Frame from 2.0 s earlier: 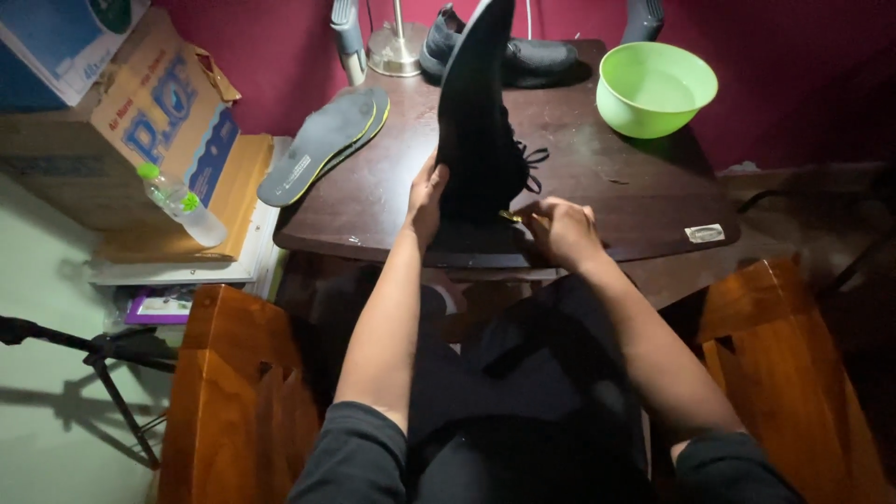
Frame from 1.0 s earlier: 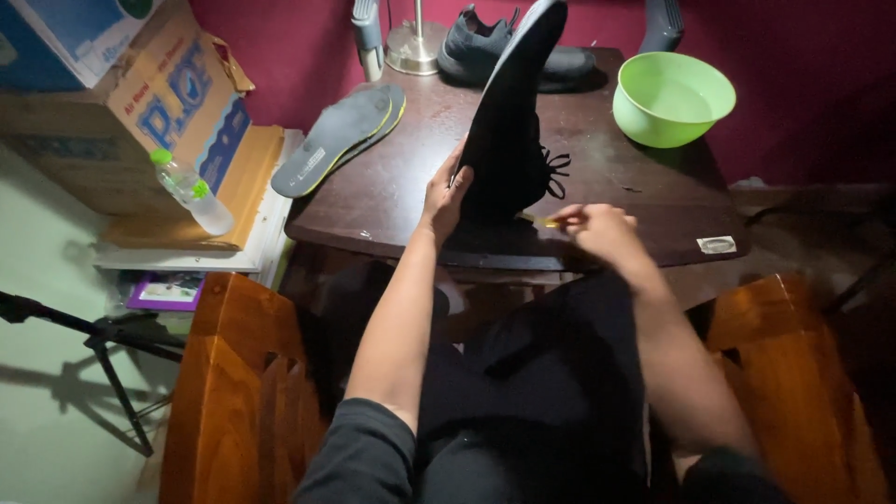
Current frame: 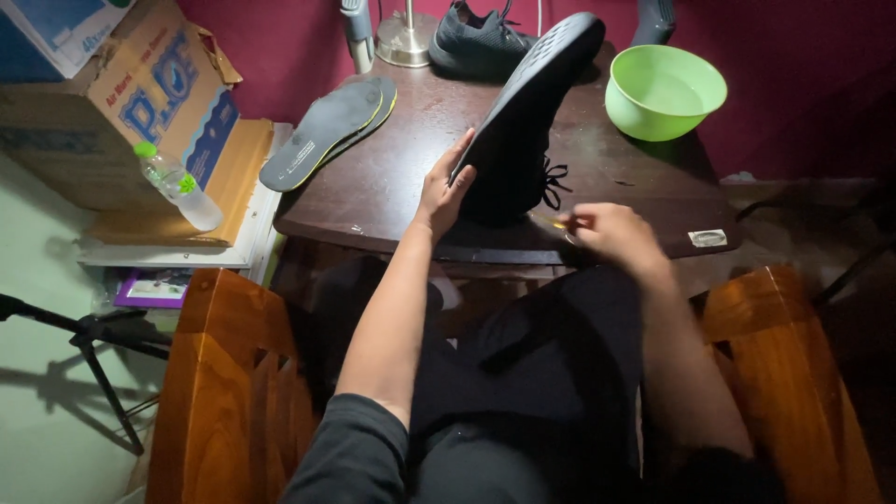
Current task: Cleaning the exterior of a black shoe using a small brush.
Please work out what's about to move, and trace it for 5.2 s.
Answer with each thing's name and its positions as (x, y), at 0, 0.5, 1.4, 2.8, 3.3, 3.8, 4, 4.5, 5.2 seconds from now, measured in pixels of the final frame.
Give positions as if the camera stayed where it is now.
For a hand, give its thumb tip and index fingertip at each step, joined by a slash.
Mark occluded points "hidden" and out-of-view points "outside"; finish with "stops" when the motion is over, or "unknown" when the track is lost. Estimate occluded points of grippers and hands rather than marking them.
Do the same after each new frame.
black sneaker: (515, 126) (520, 132) (514, 127) (493, 112) (478, 106) (471, 105) (470, 104) (464, 107) (443, 98)
small yellow toothbrush: (556, 224) (528, 236) (539, 224) (543, 192) (539, 188) (549, 204) (537, 228) (532, 230) (529, 175)
left hand: (474, 167)/(473, 131) (475, 170)/(473, 134) (472, 167)/(471, 133) (457, 153)/(461, 130) (445, 146)/(457, 132) (441, 144)/(452, 131) (438, 144)/(449, 131) (433, 123)/(426, 123) (418, 137)/(441, 129)
right hand: (582, 234)/(572, 225) (547, 243)/(533, 235) (555, 238)/(554, 232) (556, 208)/(548, 206) (556, 204)/(538, 189) (564, 226)/(547, 208) (570, 247)/(552, 230) (553, 247)/(543, 232) (551, 196)/(538, 183)

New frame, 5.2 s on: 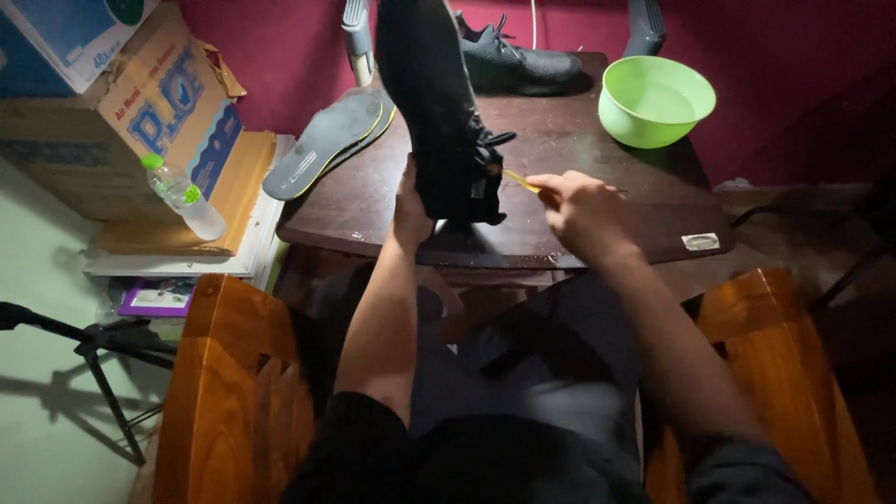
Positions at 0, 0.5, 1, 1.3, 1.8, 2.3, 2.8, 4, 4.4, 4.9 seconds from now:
black sneaker: (440, 109) (448, 118) (464, 121) (462, 119) (466, 117) (476, 121) (478, 120) (492, 125) (490, 132) (495, 169)
small yellow toothbrush: (522, 182) (517, 171) (534, 184) (527, 165) (524, 211) (541, 230) (516, 218) (550, 240) (564, 204) (540, 203)
left hand: (415, 146)/(437, 139) (418, 152)/(436, 147) (436, 151)/(449, 136) (434, 147)/(447, 135) (437, 155)/(456, 141) (441, 157)/(457, 146) (454, 158)/(465, 141) (459, 163)/(467, 139) (462, 151)/(475, 147) (457, 172)/(454, 160)
right hand: (543, 202)/(531, 189) (533, 193)/(523, 192) (542, 200)/(538, 205) (546, 189)/(534, 188) (539, 219)/(537, 219) (555, 248)/(546, 236) (534, 223)/(528, 222) (573, 258)/(566, 244) (588, 238)/(589, 228) (556, 233)/(556, 220)

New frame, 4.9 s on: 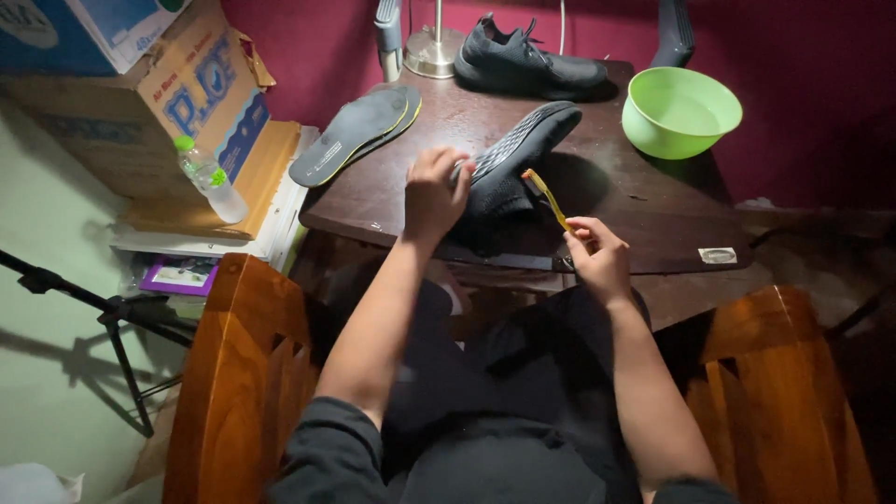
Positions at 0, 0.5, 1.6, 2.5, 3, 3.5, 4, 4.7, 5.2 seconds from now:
small yellow toothbrush: (552, 204) (507, 224) (507, 205) (518, 255) (501, 248) (512, 266) (711, 115) (697, 132) (594, 216)
left hand: (472, 168)/(470, 156) (495, 237)/(469, 168) (466, 211)/(466, 172) stops
right hand: (566, 236)/(566, 222) (530, 272)/(521, 241) (535, 240)/(520, 213) (542, 291)/(527, 266) (519, 275)/(509, 257) (525, 286)/(515, 267) (729, 137)/(724, 136) (719, 141)/(725, 134) (610, 251)/(606, 250)

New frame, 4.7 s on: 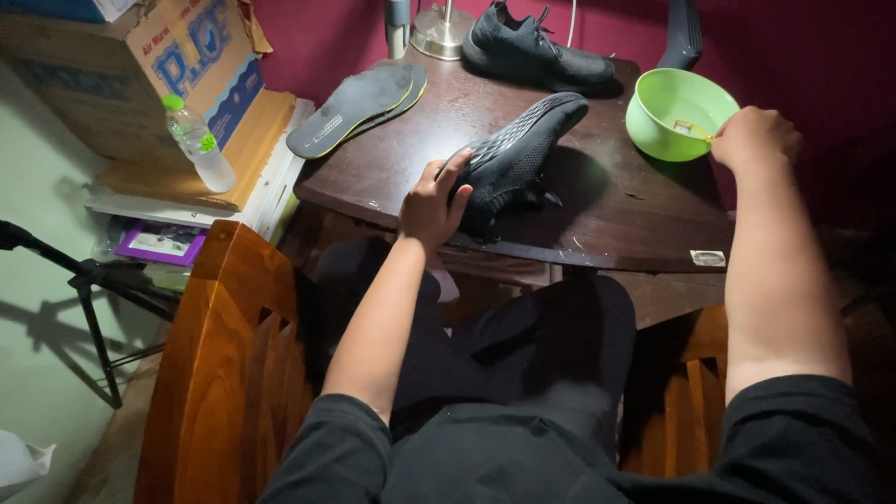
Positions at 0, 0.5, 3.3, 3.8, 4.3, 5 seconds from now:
small yellow toothbrush: (699, 134) (594, 209) (552, 203) (550, 203) (552, 199) (529, 225)
left hand: (469, 187)/(467, 154) (470, 188)/(470, 152) (424, 385)/(393, 380) (479, 178)/(468, 145) (489, 180)/(473, 150) (481, 176)/(469, 150)
right hand: (719, 145)/(725, 139) (607, 244)/(603, 243) (558, 216)/(553, 202) (559, 219)/(554, 206) (559, 213)/(554, 205) (551, 234)/(539, 220)

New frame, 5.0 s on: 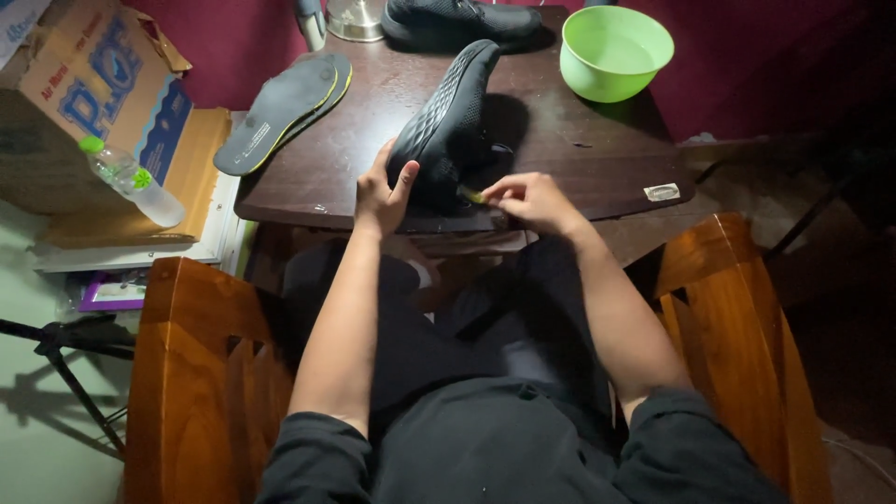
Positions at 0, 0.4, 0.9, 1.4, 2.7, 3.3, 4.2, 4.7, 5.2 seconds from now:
small yellow toothbrush: (477, 197) (478, 212) (482, 211) (480, 187) (476, 206) (479, 194) (486, 185) (499, 164) (498, 163)
right hand: (500, 201)/(486, 190) (504, 221)/(484, 208) (503, 219)/(489, 206) (511, 202)/(492, 186) (500, 214)/(483, 203) (505, 207)/(488, 191) (504, 198)/(485, 182) (507, 179)/(497, 164) (502, 171)/(498, 162)

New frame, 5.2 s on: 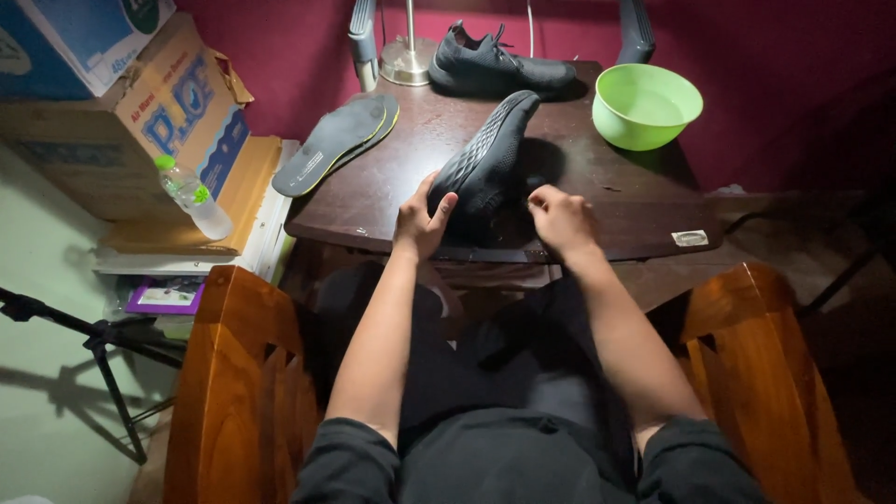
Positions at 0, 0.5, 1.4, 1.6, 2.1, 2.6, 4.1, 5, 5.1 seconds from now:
small yellow toothbrush: (529, 202) (528, 202) (513, 220) (524, 211) (524, 211) (524, 208) (509, 230) (525, 217) (509, 222)
right hand: (532, 210)/(530, 201) (536, 209)/(531, 202) (527, 226)/(523, 218) (533, 228)/(529, 219) (531, 224)/(524, 216) (531, 218)/(526, 207) (536, 258)/(523, 236) (543, 237)/(533, 219) (532, 255)/(521, 237)

